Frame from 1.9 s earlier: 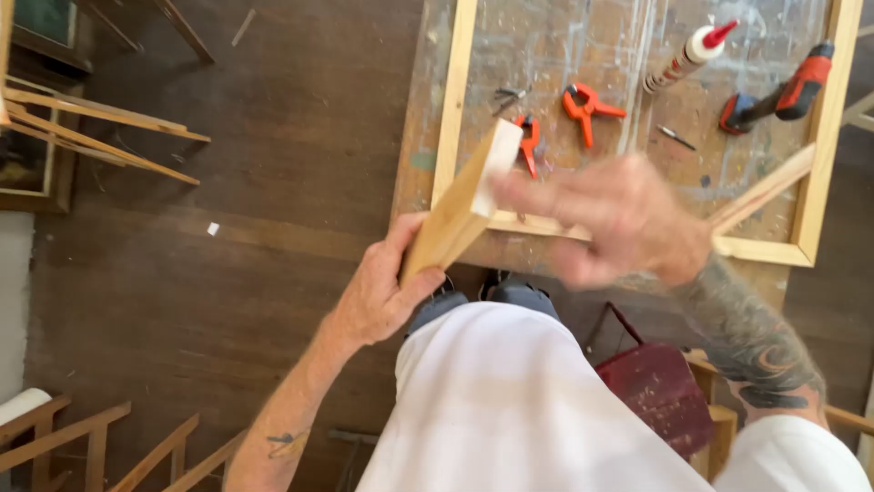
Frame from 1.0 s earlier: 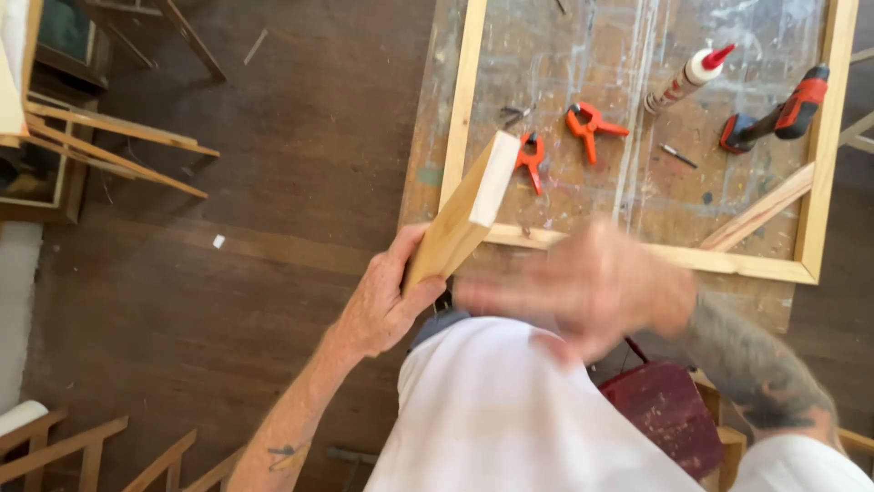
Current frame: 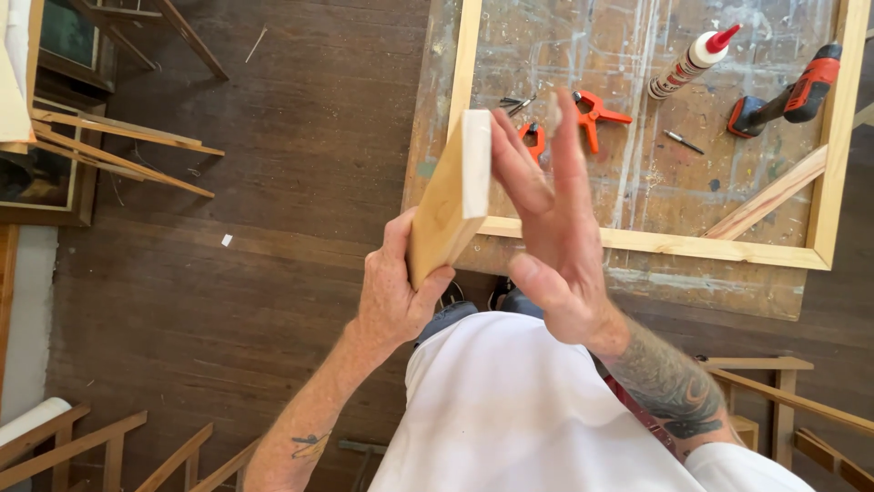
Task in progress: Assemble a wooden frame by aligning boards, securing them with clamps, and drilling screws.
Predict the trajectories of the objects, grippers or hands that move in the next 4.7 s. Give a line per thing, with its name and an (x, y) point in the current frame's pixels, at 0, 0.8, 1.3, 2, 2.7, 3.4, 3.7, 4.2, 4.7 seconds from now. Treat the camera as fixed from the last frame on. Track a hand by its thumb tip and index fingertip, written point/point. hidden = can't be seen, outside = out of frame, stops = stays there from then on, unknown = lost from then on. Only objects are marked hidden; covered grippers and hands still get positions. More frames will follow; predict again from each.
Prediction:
short mitred wooden brace: (448, 205) (445, 185) (453, 184) (452, 191) (444, 227) (436, 217) (436, 195) (434, 195) (384, 136)
left hand: (448, 267)/(422, 214) (447, 246)/(429, 206) (448, 257)/(438, 217) (441, 261)/(436, 219) (439, 267)/(445, 233) (425, 262)/(444, 220) (430, 238)/(432, 193) (431, 239)/(429, 190) (341, 64)/(371, 66)
right hand: (512, 261)/(568, 114) (459, 305)/(503, 162) (552, 241)/(501, 71) (572, 273)/(486, 125) (559, 312)/(470, 173) (598, 266)/(526, 127) (571, 183)/(521, 110) (536, 285)/(465, 211) (567, 285)/(520, 210)

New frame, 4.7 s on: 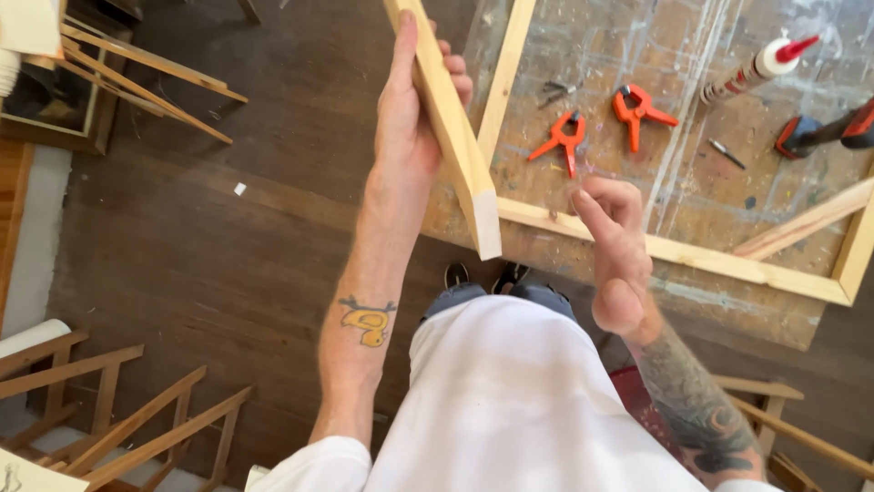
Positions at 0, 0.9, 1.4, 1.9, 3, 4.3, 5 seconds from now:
short mitred wooden brace: (440, 102) (317, 134) (305, 124) (377, 119) (334, 190) (449, 151) (450, 162)
orange spring clamp: (564, 139) (564, 139) (564, 139) (564, 139) hidden hidden (664, 81)
bunch of dark screws: (556, 93) (556, 93) (556, 93) (556, 93) (556, 93) (556, 93) (592, 52)
left hand: (410, 16)/(437, 24) (346, 87)/(323, 95) (313, 77)/(319, 106) (333, 72)/(327, 100) (292, 163)/(298, 166) (465, 168)/(445, 142) (468, 177)/(440, 151)
right hand: (620, 285)/(579, 200) (518, 220)/(575, 121) (635, 235)/(596, 136) (552, 306)/(534, 278) (564, 375)/(559, 374) unknown

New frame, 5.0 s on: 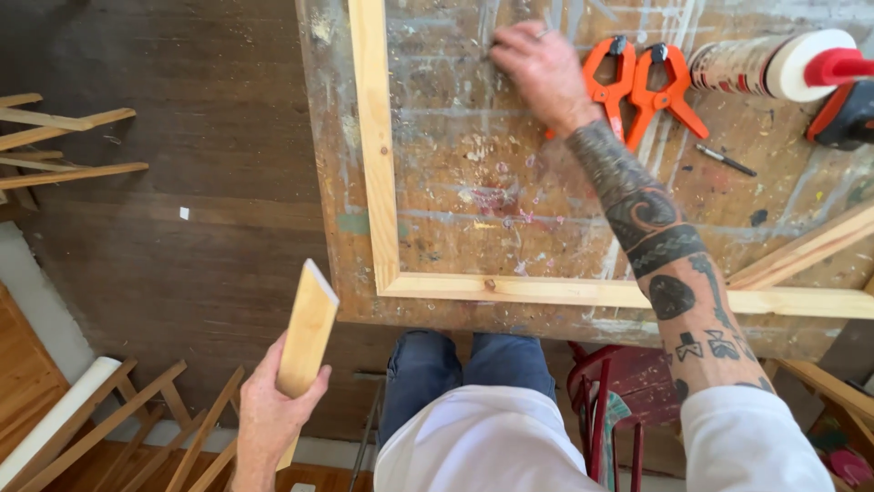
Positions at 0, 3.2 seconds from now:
short mitred wooden brace: (303, 353) (457, 216)
right hand: (495, 71)/(490, 53) (492, 272)/(513, 257)

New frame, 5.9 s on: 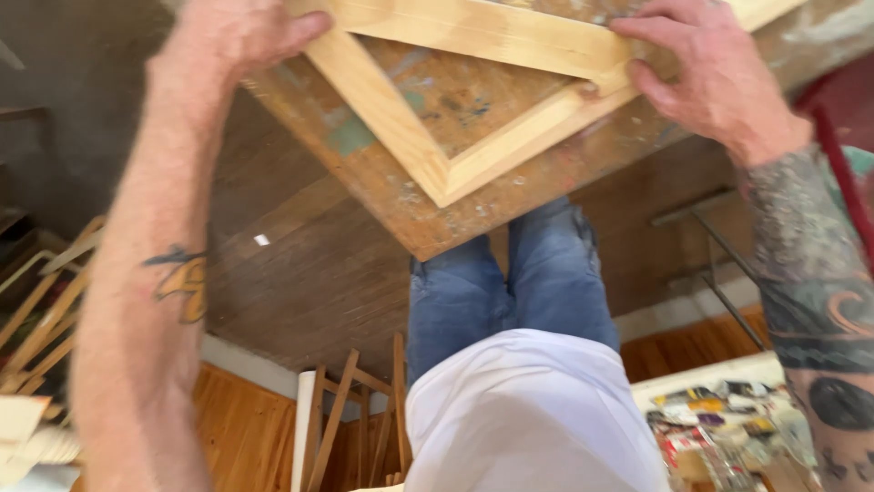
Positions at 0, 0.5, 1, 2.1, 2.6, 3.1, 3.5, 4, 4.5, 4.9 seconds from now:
orange spring clamp: hidden hidden hidden hidden hidden outside (711, 265) (676, 195) (649, 160) (648, 152)
large rectangular wooden frame: (498, 55) (498, 55) (498, 55) (498, 55) (498, 55) (498, 55) (498, 55) (498, 55) (498, 55) outside

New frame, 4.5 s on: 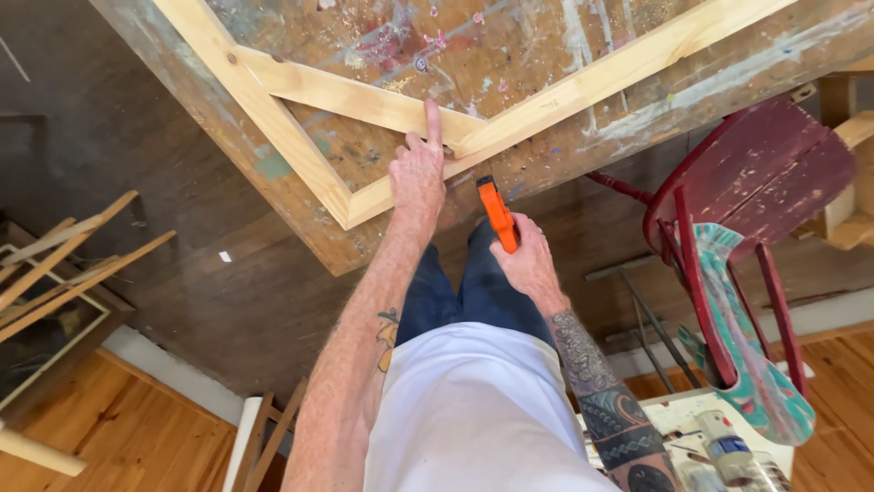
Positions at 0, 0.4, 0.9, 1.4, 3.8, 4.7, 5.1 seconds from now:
short mitred wooden brace: (358, 100) (357, 106) (353, 111) (354, 109) (371, 121) (360, 108) (368, 112)
orange spring clamp: (497, 213) (496, 207) (479, 182) (478, 175) (494, 190) stops
large rectangular wooden frame: (451, 34) (455, 34) (451, 39) (456, 42) (418, 75) stops
left hand: (420, 167)/(432, 101) (429, 194)/(429, 107) (428, 199)/(427, 110) (428, 195)/(428, 108) (216, 78)/(234, 63) unknown
right hand: (495, 243)/(504, 221) (493, 237)/(504, 219) (477, 210)/(491, 203) (471, 204)/(489, 183) (500, 172)/(476, 126) (458, 190)/(430, 105) (456, 165)/(447, 112)

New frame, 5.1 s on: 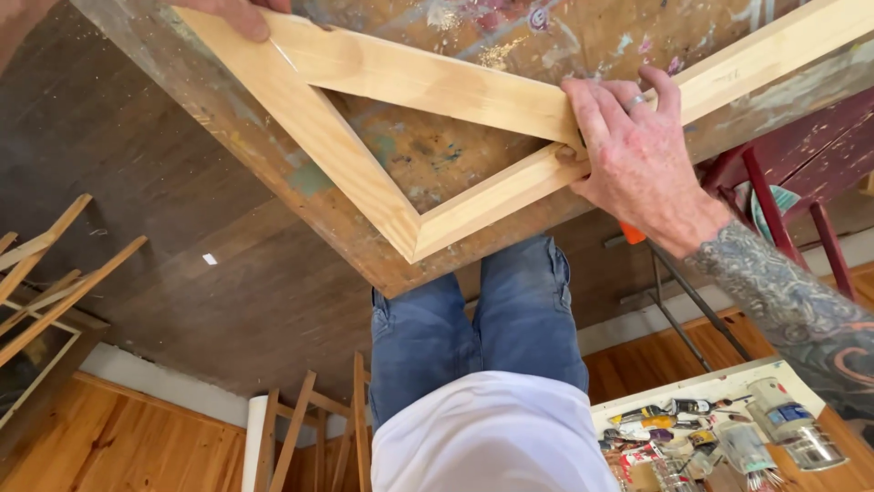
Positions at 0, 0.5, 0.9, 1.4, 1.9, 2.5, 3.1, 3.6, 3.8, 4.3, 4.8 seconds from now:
short mitred wooden brace: (437, 85) (442, 91) (445, 95) (451, 97) (442, 54) (440, 66) (453, 71) (458, 93) (459, 94) (463, 91) (441, 78)
right hand: (564, 154)/(570, 80) (645, 172)/(615, 84) (624, 171)/(598, 95) (665, 35)/outside (287, 122)/(247, 8) (285, 125)/(237, 24) (332, 178)/(316, 130) (508, 272)/(462, 256) (499, 298)/(474, 279) (439, 300)/(488, 261) outside

